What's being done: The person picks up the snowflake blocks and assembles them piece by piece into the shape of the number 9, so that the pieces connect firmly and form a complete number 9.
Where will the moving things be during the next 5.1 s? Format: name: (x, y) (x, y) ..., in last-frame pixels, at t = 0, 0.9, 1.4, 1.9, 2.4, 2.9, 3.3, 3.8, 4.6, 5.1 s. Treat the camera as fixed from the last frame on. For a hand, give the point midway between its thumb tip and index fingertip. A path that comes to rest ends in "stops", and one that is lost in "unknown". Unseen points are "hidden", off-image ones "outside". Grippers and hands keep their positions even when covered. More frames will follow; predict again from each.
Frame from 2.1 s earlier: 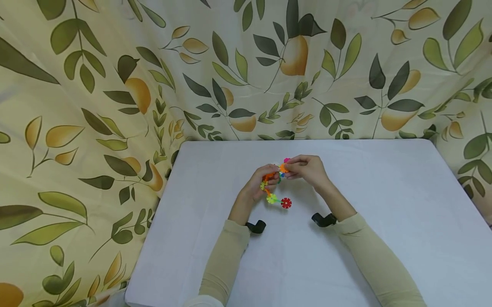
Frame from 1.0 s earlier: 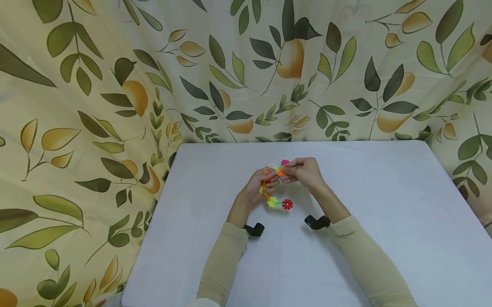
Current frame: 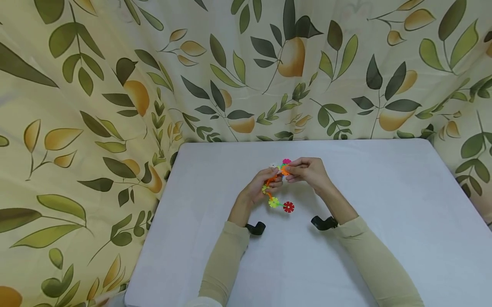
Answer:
orange snowflake block: (284, 171) (287, 173) (287, 174) (284, 172) (282, 169) (280, 170) (278, 168) (278, 169) (280, 171) (274, 166)
green snowflake block: hidden hidden hidden hidden (297, 168) (298, 170) (286, 168) (285, 168) (286, 169) (278, 167)
right hand: (296, 167) (297, 170) (297, 170) (296, 166) (307, 166) (307, 170) (298, 169) (296, 169) (296, 172) (299, 166)

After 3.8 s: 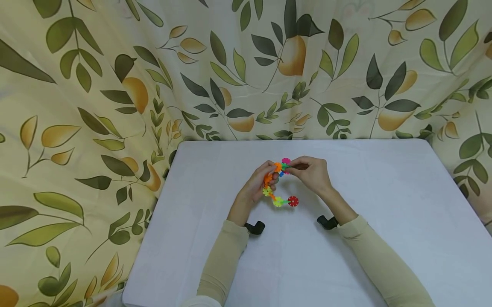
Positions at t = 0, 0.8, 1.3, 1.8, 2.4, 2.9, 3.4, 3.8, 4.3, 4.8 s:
orange snowflake block: (278, 168) (279, 170) (274, 165) (264, 167) hidden hidden (265, 170) (266, 171) (265, 176) (263, 180)
green snowflake block: (284, 167) (285, 168) (277, 166) (270, 163) hidden hidden hidden hidden hidden hidden
pink snowflake block: (290, 170) (290, 170) (290, 170) (292, 170) (282, 164) (280, 165) (278, 167) (278, 167) (277, 170) (274, 170)
left hand: (284, 167) (285, 171) (280, 166) (274, 168) (280, 168) (281, 169) stops

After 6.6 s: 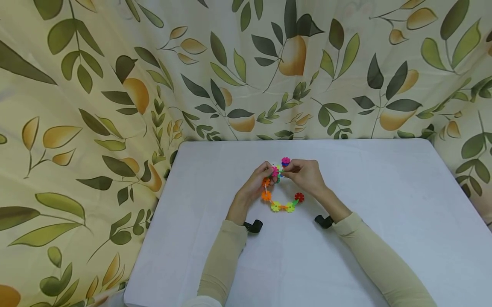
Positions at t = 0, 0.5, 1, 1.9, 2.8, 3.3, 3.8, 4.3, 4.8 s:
orange snowflake block: (267, 182) (265, 185) (262, 187) (261, 187) (262, 188) (263, 189) (257, 190) stops
pink snowflake block: (275, 172) (272, 174) (271, 178) hidden (267, 172) (266, 173) (265, 177) (264, 181) (262, 181)
pink snowflake block: (286, 160) (286, 160) (285, 161) (286, 166) (282, 172) (281, 172) (275, 171) stops
right hand: (292, 174) (295, 169) (294, 160) (295, 164) (292, 169) (291, 170) (294, 164) stops

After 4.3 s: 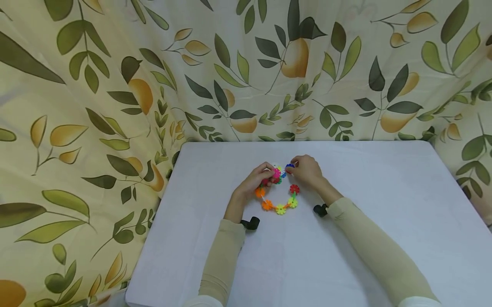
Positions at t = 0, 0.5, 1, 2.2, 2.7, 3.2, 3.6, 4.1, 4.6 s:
multicolored snowflake block chain: (287, 206) (287, 206) (288, 206) (291, 205) (294, 204) stops
dark blue snowflake block: (290, 166) (289, 165) (285, 167) (280, 174) (281, 173) (278, 172) (277, 172) hidden hidden
right hand: (298, 166) (296, 166) (293, 169) (289, 177) (293, 171) (297, 169) (298, 169) (295, 167) (292, 168)

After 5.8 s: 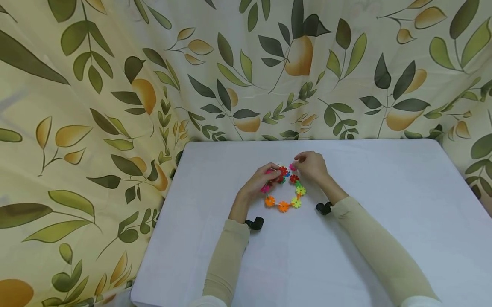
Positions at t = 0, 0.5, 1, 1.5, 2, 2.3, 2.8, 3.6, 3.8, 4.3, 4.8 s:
pink snowflake block: (269, 172) (269, 180) stops
red snowflake block: (283, 171) (279, 171) (277, 172) (278, 173) (276, 173) (276, 173) (278, 175) (270, 168) stops
pink snowflake block: (293, 167) (294, 167) (287, 170) (284, 173) (283, 174) (283, 173) (285, 176) hidden hidden hidden hidden
right hand: (302, 162) (304, 166) (296, 171) (294, 173) (293, 174) (294, 172) (298, 179) (297, 173) stops

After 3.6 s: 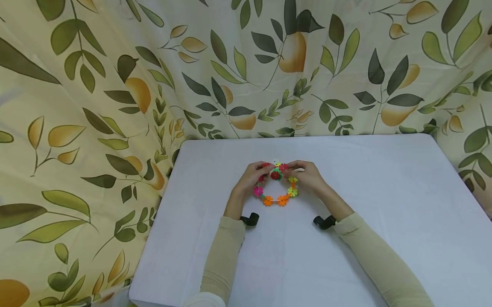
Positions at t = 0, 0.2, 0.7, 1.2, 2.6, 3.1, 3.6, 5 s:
multicolored snowflake block chain: (293, 187) (293, 186) (294, 186) (295, 186) (283, 170) (271, 159) (270, 156) (273, 149)
orange snowflake block: (268, 200) (268, 201) (268, 200) (271, 202) (261, 188) (254, 182) (255, 180) (260, 176)
green snowflake block: (263, 197) (263, 196) (263, 196) (265, 198) (255, 185) (247, 179) (249, 178) (253, 175)
pink snowflake block: (258, 192) (258, 191) (258, 191) (261, 193) (250, 179) (242, 176) (243, 175) (247, 172)
pink snowflake block: (261, 178) (261, 179) (261, 179) (263, 179) (248, 166) (236, 160) stops
dark blue snowflake block: hidden hidden hidden hidden (253, 161) (240, 157) (240, 155) (242, 153)
red snowflake block: (266, 165) (266, 165) (267, 166) (268, 167) (259, 157) (243, 151) (243, 150) (244, 147)
pink snowflake block: hidden hidden hidden hidden (266, 156) (250, 149) (249, 148) (250, 143)
left hand: (281, 168) (281, 169) (283, 168) (285, 169) (271, 164) (257, 157) (256, 156) (259, 152)
right hand: (293, 170) (294, 169) (295, 168) (296, 168) (290, 152) (284, 175) (284, 178) (287, 171)

